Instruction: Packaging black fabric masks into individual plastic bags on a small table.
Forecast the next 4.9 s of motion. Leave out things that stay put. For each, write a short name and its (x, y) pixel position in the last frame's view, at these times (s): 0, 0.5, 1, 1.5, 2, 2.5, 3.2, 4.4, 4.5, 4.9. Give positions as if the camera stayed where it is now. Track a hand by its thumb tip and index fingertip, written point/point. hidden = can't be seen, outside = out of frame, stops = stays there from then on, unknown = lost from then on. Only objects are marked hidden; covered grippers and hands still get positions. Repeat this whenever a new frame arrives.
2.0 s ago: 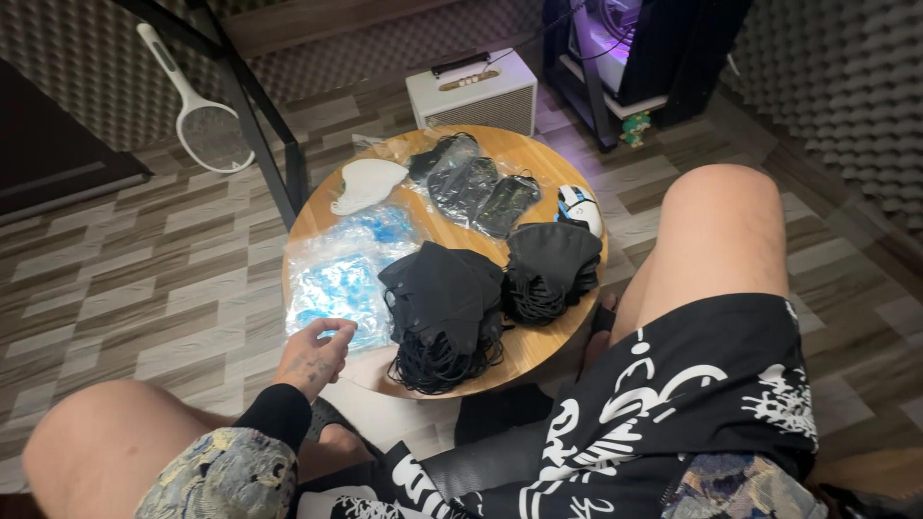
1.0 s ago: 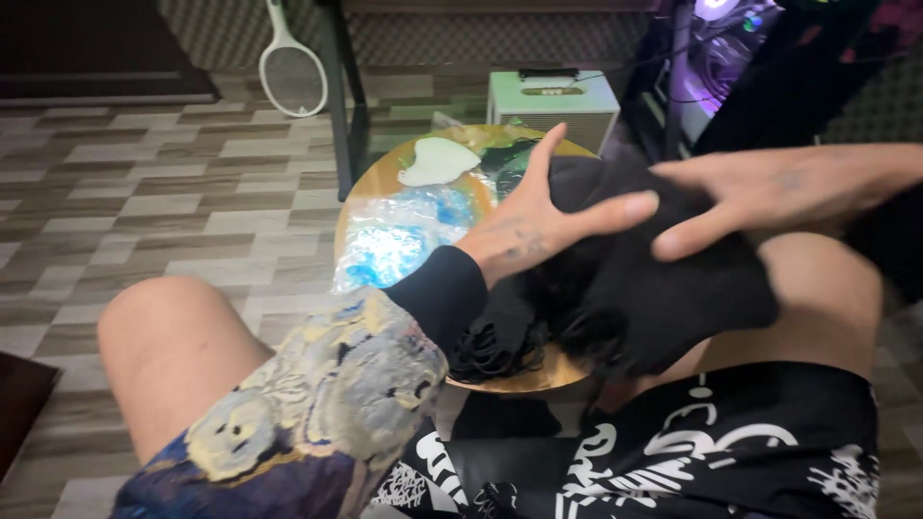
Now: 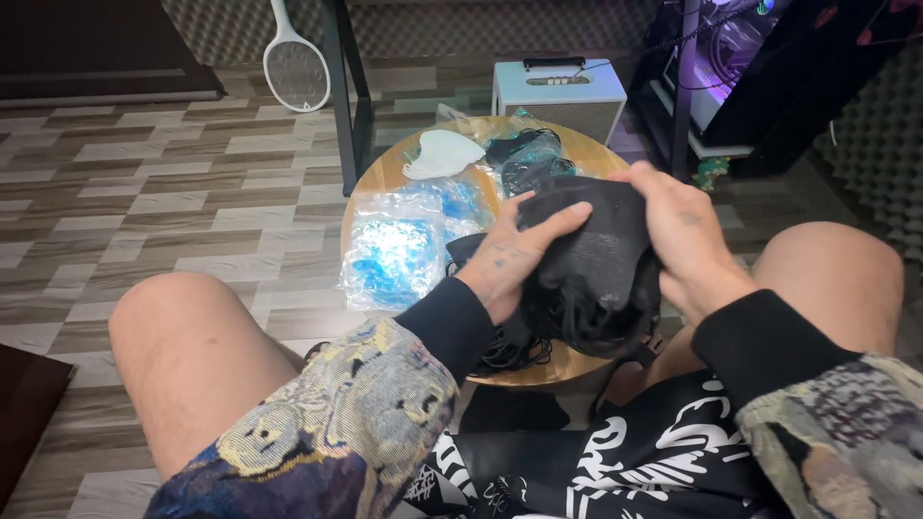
stack of black fabric masks: (591, 264) (571, 258) (562, 277) (601, 274) (610, 276) (602, 285) stops
black fabric mask: hidden hidden hidden hidden hidden hidden (506, 275) (529, 252) (526, 259) (483, 288)
left hand: (601, 201)/(546, 189) (555, 180)/(525, 202) (560, 218)/(523, 180) (435, 198)/(412, 196) (404, 239)/(399, 233) (438, 240)/(439, 241) (453, 276)/(457, 286) (439, 251)/(442, 259) (445, 240)/(449, 252) (484, 258)/(481, 268)
right hand: (631, 159)/(613, 170) (607, 177)/(608, 178) (602, 204)/(619, 214) (607, 223)/(639, 248) (639, 242)/(658, 252) (635, 225)/(647, 208) (532, 296)/(554, 265) (569, 233)/(567, 224) (561, 241)/(560, 231) (512, 258)/(507, 253)

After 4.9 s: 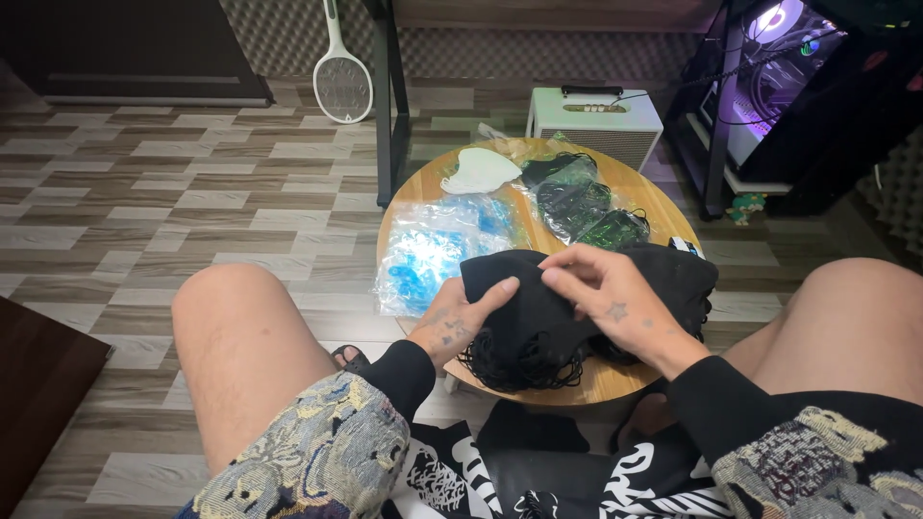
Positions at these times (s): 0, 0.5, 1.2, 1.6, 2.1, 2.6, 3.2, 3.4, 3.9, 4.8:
black fabric mask: (522, 300) (466, 281) (477, 284) (475, 285) (463, 276) hidden hidden hidden hidden hidden
black fabric mask: hidden (549, 299) (549, 299) (554, 296) (561, 313) (522, 305) (530, 296) (526, 301) (517, 298) (482, 276)
left hand: (529, 270)/(520, 280) (471, 253)/(465, 264) (476, 264)/(464, 268) (473, 259)/(461, 263) (458, 250)/(455, 256) (509, 254)/(510, 265) (478, 245)/(486, 240) (480, 246)/(486, 244) (508, 273)/(506, 282) (482, 258)/(475, 268)
right hand: (553, 273)/(547, 268) (592, 286)/(590, 282) (566, 302)/(580, 276) (576, 263)/(579, 255) (580, 268)/(569, 262) (531, 266)/(533, 259) (543, 262)/(537, 251) (537, 267)/(530, 255) (526, 257)/(523, 248) (561, 317)/(578, 282)

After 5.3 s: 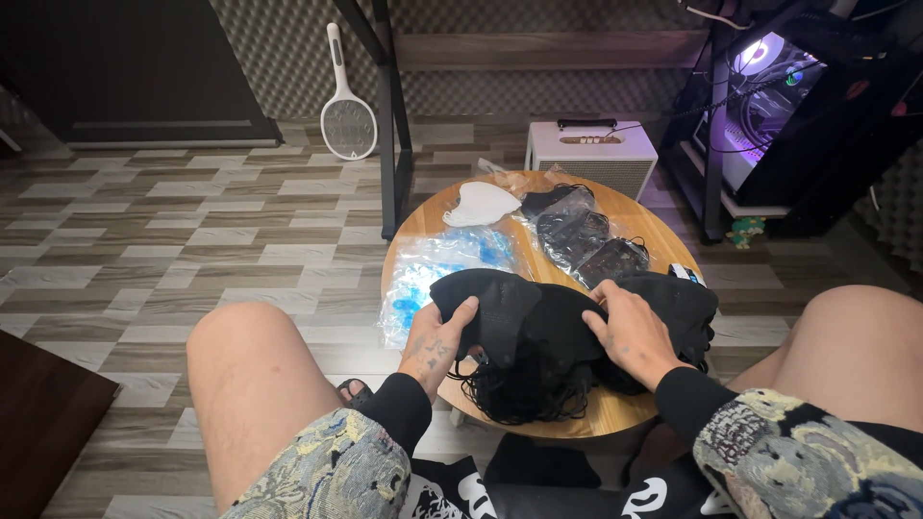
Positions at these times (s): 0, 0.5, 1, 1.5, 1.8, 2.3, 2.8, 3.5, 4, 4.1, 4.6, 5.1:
black fabric mask: (565, 326) (606, 323) (528, 336) (526, 333) (523, 331) (538, 331) (533, 331) (511, 324) (483, 313) stops
black fabric mask: hidden hidden hidden hidden hidden hidden hidden hidden (548, 327) (548, 327) (562, 326) (569, 320)
left hand: (480, 294)/(479, 300) (460, 288)/(466, 295) (517, 310)/(517, 309) (494, 266)/(510, 287) (506, 296)/(497, 284) (489, 286)/(497, 282) (488, 284)/(502, 283) (511, 308)/(502, 322) (485, 298)/(480, 303) stops
right hand: (587, 316)/(593, 301) (636, 302)/(628, 296) (552, 316)/(550, 296) (551, 313)/(556, 296) (545, 300)/(540, 298) (561, 300)/(546, 301) (556, 300)/(538, 300) (548, 289)/(535, 286) (560, 333)/(572, 302) (562, 335)/(576, 301) (576, 308)/(583, 293) (578, 296)/(576, 289)

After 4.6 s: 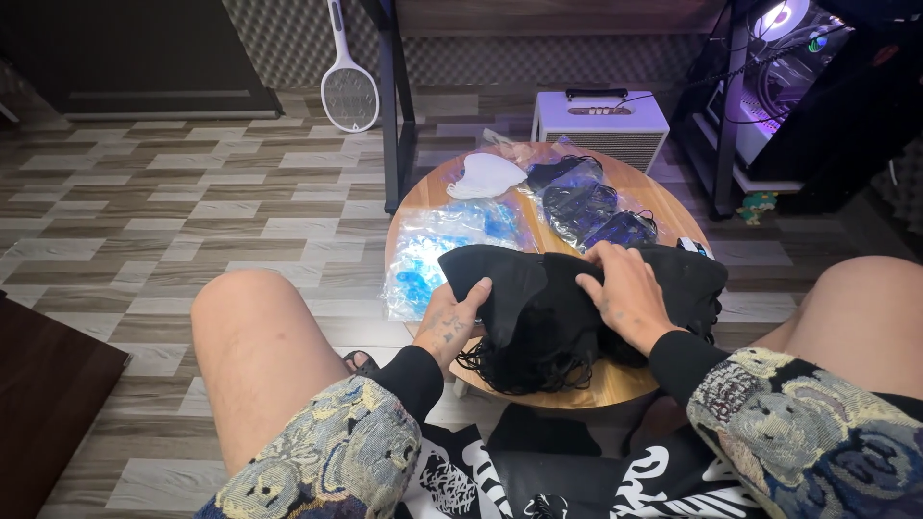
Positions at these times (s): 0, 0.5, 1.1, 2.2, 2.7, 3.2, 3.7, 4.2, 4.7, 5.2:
black fabric mask: (567, 298) (574, 293) (554, 320) (537, 306) (545, 306) (538, 305) (509, 289) (496, 284) stops
left hand: (492, 274)/(487, 276) (492, 273)/(487, 275) (497, 272)/(490, 280) (520, 268)/(536, 293) (496, 252)/(501, 247) (503, 251)/(516, 251) (507, 273)/(502, 290) (496, 264)/(494, 279) stops
right hand: (582, 281)/(589, 266) (584, 268)/(582, 262) (563, 275)/(549, 270) (538, 267)/(540, 250) (552, 264)/(540, 267) (543, 260)/(529, 265) (550, 237)/(539, 253) (559, 302)/(559, 280) (565, 305)/(582, 267) (578, 287)/(592, 268)

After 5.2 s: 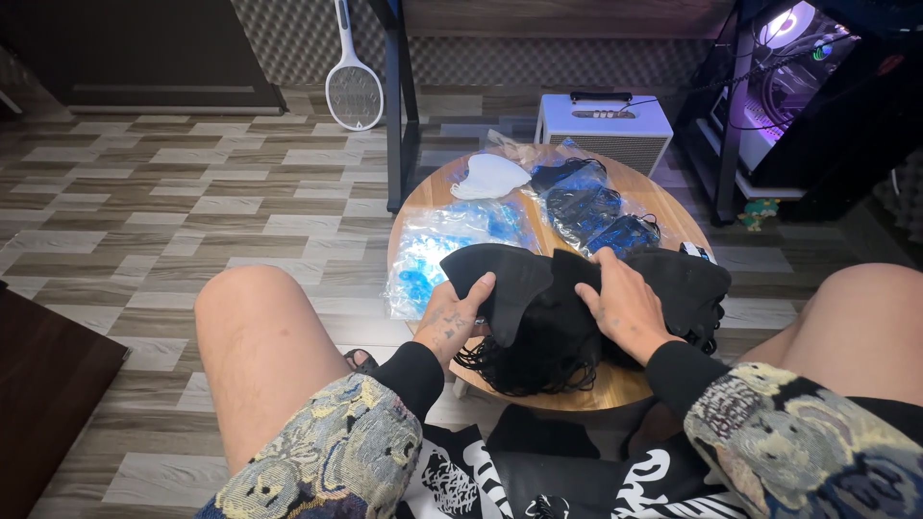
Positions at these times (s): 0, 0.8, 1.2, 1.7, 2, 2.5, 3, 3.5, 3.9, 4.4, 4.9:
black fabric mask: (498, 285) (496, 284) (506, 268) hidden hidden hidden hidden hidden hidden hidden hidden
black fabric mask: (573, 291) (606, 289) (539, 328) (532, 313) (535, 306) (540, 304) (543, 305) (540, 300) (521, 291) (492, 278) (494, 281)
left hand: (499, 269)/(495, 283) (497, 268)/(493, 279) (530, 278)/(524, 285) (540, 277)/(542, 291) (519, 238)/(519, 271) (503, 255)/(503, 247) (497, 251)/(507, 254) (504, 242)/(525, 250) (520, 274)/(509, 289) (488, 265)/(484, 276) (496, 267)/(490, 276)
right hand: (581, 289)/(595, 271) (638, 269)/(633, 251) (561, 296)/(549, 285) (543, 278)/(546, 269) (555, 271)/(561, 259) (555, 260)/(547, 251) (558, 263)/(547, 261) (548, 254)/(539, 247) (549, 232)/(533, 229) (571, 304)/(575, 282) (572, 303)/(588, 274)

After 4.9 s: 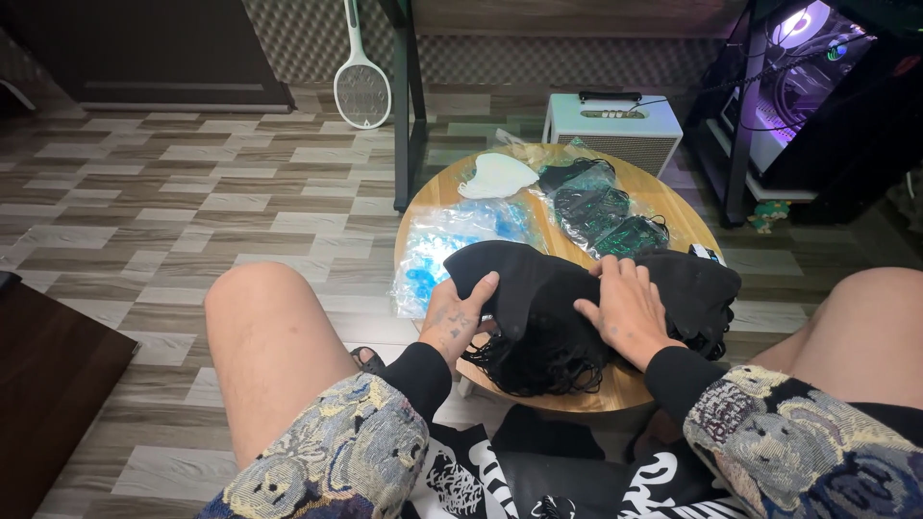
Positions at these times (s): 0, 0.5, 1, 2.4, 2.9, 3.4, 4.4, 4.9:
black fabric mask: (565, 301) (575, 296) (584, 288) (544, 305) (548, 293) (546, 289) (509, 277) (509, 278)
left hand: (504, 267)/(497, 276) (503, 266)/(496, 277) (493, 259)/(486, 267) (531, 251)/(534, 265) (504, 243)/(508, 238) (508, 242)/(524, 249) (502, 264)/(502, 273) (502, 267)/(501, 279)
right hand: (580, 304)/(596, 275) (591, 270)/(593, 263) (609, 245)/(601, 237) (547, 266)/(555, 246) (561, 250)/(551, 252) (561, 246)/(546, 244) (576, 310)/(595, 278) (588, 296)/(597, 287)

